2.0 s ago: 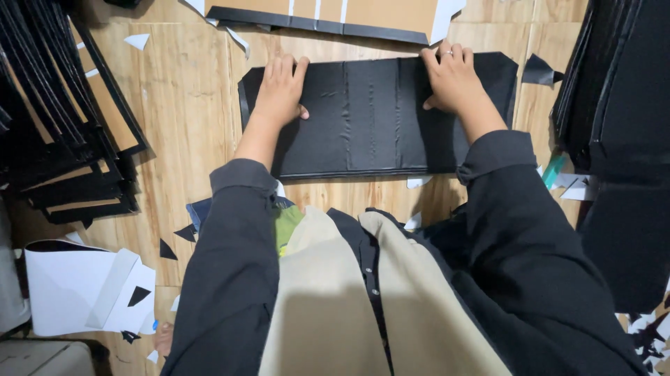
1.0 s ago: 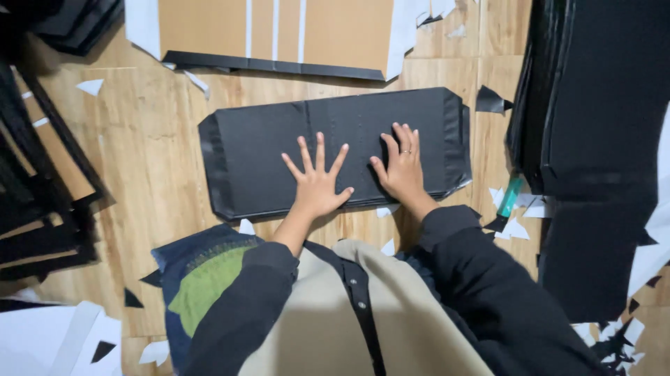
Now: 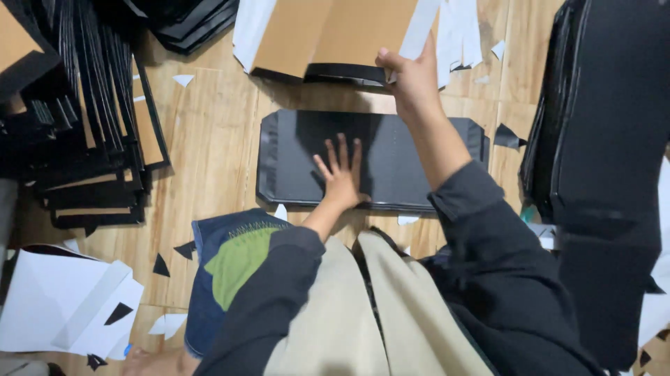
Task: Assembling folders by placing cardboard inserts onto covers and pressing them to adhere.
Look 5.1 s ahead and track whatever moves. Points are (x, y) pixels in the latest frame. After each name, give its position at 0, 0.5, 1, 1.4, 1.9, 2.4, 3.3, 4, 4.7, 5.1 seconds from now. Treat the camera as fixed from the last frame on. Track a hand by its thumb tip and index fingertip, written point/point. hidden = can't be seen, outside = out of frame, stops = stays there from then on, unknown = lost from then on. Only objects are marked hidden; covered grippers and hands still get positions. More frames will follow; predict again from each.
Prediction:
black folder cover with cardboard inserts: (340, 31) (380, 162) (376, 199) (382, 220) (391, 178) (389, 141) (376, 145) stops
black folder cover with cardboard inserts: hidden (345, 61) (345, 61) (345, 61) (345, 61) (345, 61) (345, 61) (345, 61) (345, 61) (341, 40)
left hand: (370, 199)/(349, 141) (314, 189)/(339, 177) (319, 224)/(342, 209) (330, 225)/(341, 212) (328, 127)/(343, 127) (320, 128)/(347, 83) (322, 142)/(341, 100) (375, 169)/(365, 140) (344, 166)/(331, 136) (347, 167)/(330, 135)
right hand: (382, 58)/(402, 32) (480, 205)/(496, 180) (424, 230)/(409, 206) (456, 239)/(428, 213) (455, 155)/(469, 137) (446, 134)/(455, 98) (427, 150)/(429, 110) (381, 163)/(386, 137) (447, 157)/(465, 150) (425, 83)/(432, 90)

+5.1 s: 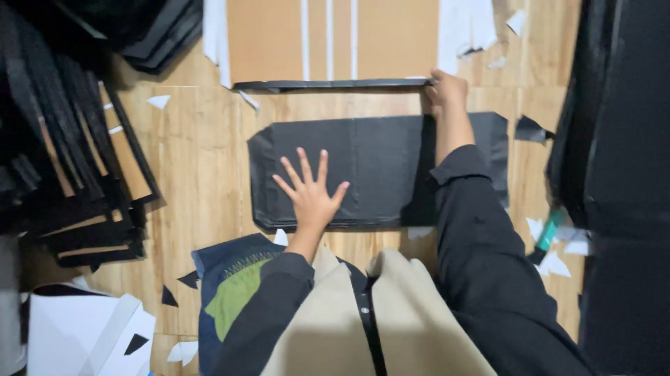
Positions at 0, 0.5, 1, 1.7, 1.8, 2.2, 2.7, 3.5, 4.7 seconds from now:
black folder cover with cardboard inserts: (330, 37) (324, 59) (376, 211) (377, 234) (384, 226) (388, 163) (385, 163) (376, 167) (362, 184)
left hand: (348, 185)/(326, 152) (334, 170)/(280, 151) (320, 228)/(329, 221) (305, 241)/(319, 233) (295, 202)/(315, 198) (314, 155)/(312, 111) (316, 156)/(318, 110) (320, 168)/(323, 121) (377, 205)/(371, 169)
right hand: (432, 71)/(442, 77) (397, 88)/(414, 57) (467, 246)/(508, 210) (494, 248)/(446, 223) (491, 208)/(455, 189) (465, 158)/(462, 112) (451, 158)/(440, 107) (442, 164)/(431, 115) (463, 107)/(484, 97)

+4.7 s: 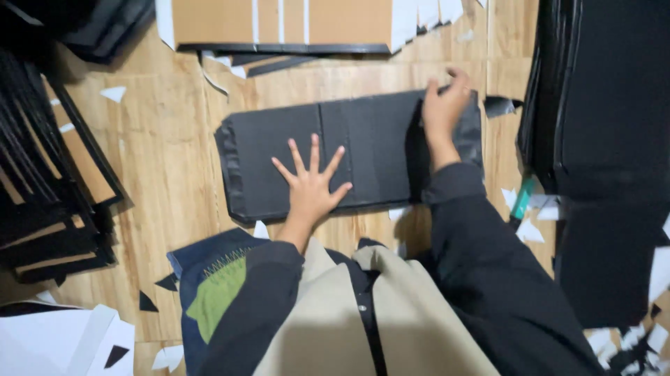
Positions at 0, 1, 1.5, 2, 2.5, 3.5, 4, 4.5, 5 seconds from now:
black folder cover with cardboard inserts: (281, 21) (343, 119) (372, 165) (358, 201) (360, 229) (348, 149) (346, 152) (351, 156) (351, 156)
left hand: (351, 186)/(343, 148) (287, 142)/(256, 139) (311, 170)/(321, 159) (308, 229)/(315, 217) (291, 244)/(305, 232) (289, 141)/(282, 93) (295, 147)/(299, 111) (332, 171)/(323, 137) (345, 179)/(329, 139)
right hand: (431, 81)/(451, 70) (456, 195)/(488, 173) (480, 228)/(481, 218) (417, 231)/(400, 205) (447, 231)/(419, 216) (412, 121)/(405, 83) (407, 133)/(400, 90) (341, 163)/(346, 142) (458, 128)/(475, 123)

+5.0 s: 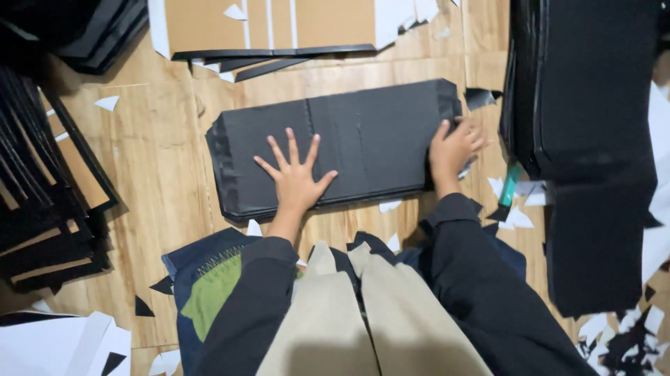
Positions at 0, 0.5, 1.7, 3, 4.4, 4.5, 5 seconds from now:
black folder cover with cardboard inserts: (269, 24) (271, 7) (340, 214) (335, 129) (331, 141) stops
left hand: (335, 173)/(317, 135) (320, 178)/(315, 140) (311, 233)/(321, 226) (270, 128)/(256, 86) (328, 157)/(310, 129) (328, 160)/(311, 129) (331, 174)/(311, 137)
right hand: (443, 121)/(458, 115) (371, 36)/(377, 40) (409, 238)/(393, 204) (403, 103)/(402, 72) (328, 153)/(335, 132) (333, 161)/(340, 139) (440, 138)/(458, 126)

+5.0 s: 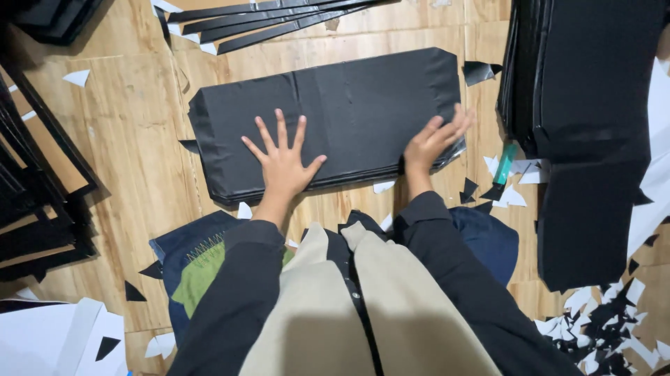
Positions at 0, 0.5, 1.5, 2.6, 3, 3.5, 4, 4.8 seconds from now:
black folder cover with cardboard inserts: (262, 3) (262, 3) outside (342, 180) (339, 187) (331, 193) (337, 192) (335, 113)
left hand: (324, 157)/(303, 117) (328, 164)/(307, 122) (332, 161)/(311, 120) (266, 194)/(278, 177) (276, 220)/(290, 199) (256, 193)/(273, 170) (264, 210)/(268, 206) (260, 117)/(235, 66)
right hand: (437, 118)/(456, 105) outside/(401, 4) outside (484, 184)/(511, 165) (410, 211)/(387, 195) (435, 159)/(405, 140) (437, 168)/(418, 164) (396, 88)/(401, 44)

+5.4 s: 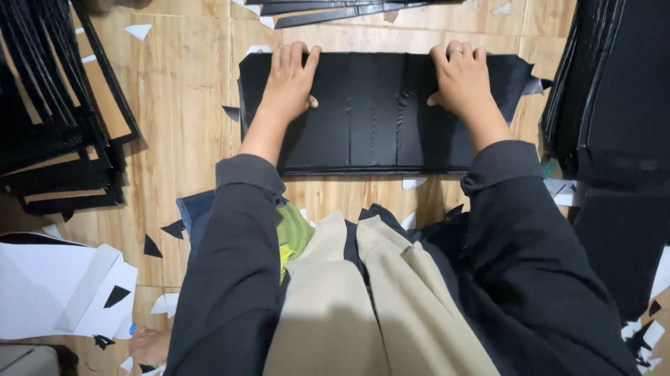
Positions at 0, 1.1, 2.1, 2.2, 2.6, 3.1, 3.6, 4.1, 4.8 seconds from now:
black folder cover with cardboard inserts: outside outside outside outside outside (373, 29) (374, 165) (376, 180) (380, 96)
left hand: (313, 100)/(316, 49) (326, 142)/(328, 111) (385, 151)/(389, 114) (384, 151)/(388, 113) (372, 147)/(376, 107) (242, 122)/(231, 79) (307, 182)/(319, 173) (293, 169)/(301, 158) (309, 94)/(312, 31)
right hand: (433, 103)/(440, 55) (453, 131)/(476, 114) (460, 3)/(465, 7) outside outside (607, 109)/(662, 76) (431, 211)/(438, 173) (483, 169)/(454, 150) (448, 91)/(442, 28)

